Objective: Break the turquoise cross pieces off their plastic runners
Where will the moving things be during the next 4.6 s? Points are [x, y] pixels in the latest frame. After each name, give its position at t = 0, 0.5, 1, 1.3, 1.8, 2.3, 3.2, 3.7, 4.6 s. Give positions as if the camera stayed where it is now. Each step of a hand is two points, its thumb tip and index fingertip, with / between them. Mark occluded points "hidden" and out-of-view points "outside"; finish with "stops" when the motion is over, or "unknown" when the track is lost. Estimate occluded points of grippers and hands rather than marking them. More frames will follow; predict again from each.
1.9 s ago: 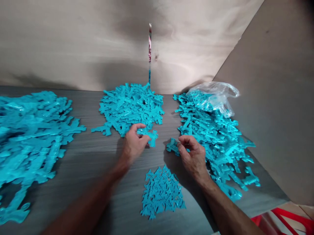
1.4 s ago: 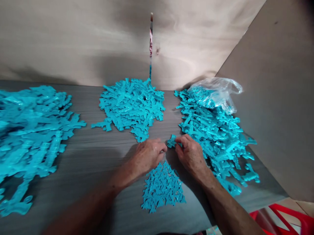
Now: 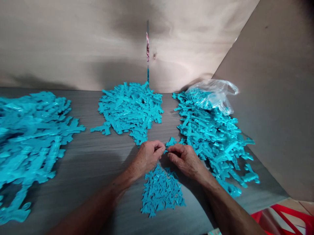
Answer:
turquoise plastic runner piece: [171, 142] [170, 144] [168, 150] [167, 145] [167, 145] [164, 149] [166, 145] stops
left hand: [163, 150]/[163, 156] [168, 149]/[171, 140] [162, 148]/[167, 144] [164, 148]/[165, 137] [167, 146]/[164, 143] [163, 149]/[168, 143] [164, 149]/[165, 146] [164, 149]/[167, 141] [162, 149]/[168, 143]
right hand: [171, 156]/[165, 158] [173, 147]/[175, 150] [178, 141]/[179, 145] [176, 145]/[176, 147] [174, 147]/[174, 150] [172, 149]/[172, 151] [172, 147]/[171, 149] [173, 147]/[172, 150] [171, 150]/[171, 153]

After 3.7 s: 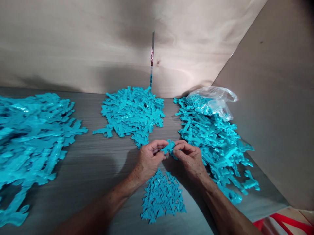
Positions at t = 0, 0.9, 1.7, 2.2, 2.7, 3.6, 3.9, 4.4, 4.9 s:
left hand: [166, 153]/[170, 146] [164, 153]/[170, 147] [167, 155]/[172, 151] [166, 155]/[171, 151] [165, 153]/[169, 150] [165, 156]/[170, 153] [166, 154]/[170, 149] stops

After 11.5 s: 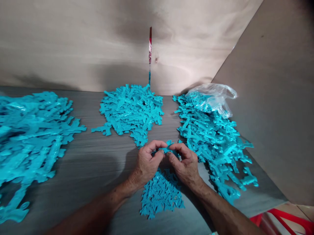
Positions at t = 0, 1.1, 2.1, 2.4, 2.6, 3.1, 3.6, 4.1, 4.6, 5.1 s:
turquoise plastic runner piece: [167, 148] [158, 144] hidden hidden hidden hidden hidden hidden hidden hidden
turquoise plastic runner piece: hidden [175, 152] [175, 152] [176, 154] [174, 157] [175, 159] [174, 157] [163, 148] [153, 144] [152, 146]
left hand: [162, 151]/[166, 147] [154, 144]/[158, 142] [170, 153]/[173, 148] [167, 155]/[169, 153] [166, 159]/[168, 155] [167, 156]/[170, 151] [162, 157]/[170, 151] [159, 153]/[163, 152] [157, 150]/[153, 144] [155, 144]/[151, 142]
right hand: [170, 153]/[170, 150] [179, 144]/[177, 143] [186, 138]/[184, 136] [184, 139]/[183, 137] [183, 139]/[182, 137] [182, 141]/[181, 138] [182, 141]/[180, 139] [177, 145]/[175, 146] [163, 171]/[157, 169] [159, 177]/[157, 175]

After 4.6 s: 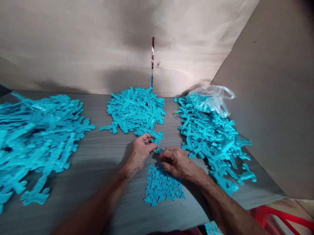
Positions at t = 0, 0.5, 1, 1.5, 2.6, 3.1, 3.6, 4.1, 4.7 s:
turquoise plastic runner piece: [156, 137] [155, 138] [157, 141] [158, 143] [161, 143] stops
left hand: [159, 145]/[156, 140] [158, 139]/[154, 138] [157, 138]/[154, 141] [159, 140]/[157, 141] [162, 142]/[159, 146] [164, 145]/[161, 148] stops
right hand: [164, 164]/[159, 162] [161, 170]/[159, 169] [163, 173]/[161, 173] [162, 172]/[157, 170] [161, 166]/[160, 169] stops

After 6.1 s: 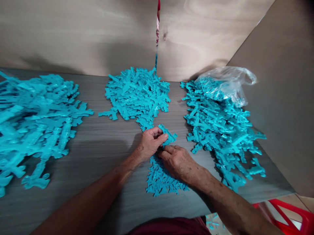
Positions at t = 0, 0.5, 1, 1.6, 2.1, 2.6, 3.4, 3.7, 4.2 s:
left hand: [168, 135]/[164, 140] [168, 135]/[164, 139] [168, 137]/[164, 141] [169, 140]/[166, 145] [169, 140]/[166, 144] [169, 140]/[166, 145] [166, 133]/[163, 137] [166, 133]/[162, 134] [165, 132]/[161, 129]
right hand: [164, 158]/[162, 159] [164, 158]/[162, 159] [166, 159]/[160, 158] [165, 159]/[160, 159] [165, 159]/[160, 159] [165, 160]/[160, 159] [163, 161]/[162, 162] [165, 159]/[162, 162] [171, 144]/[169, 142]

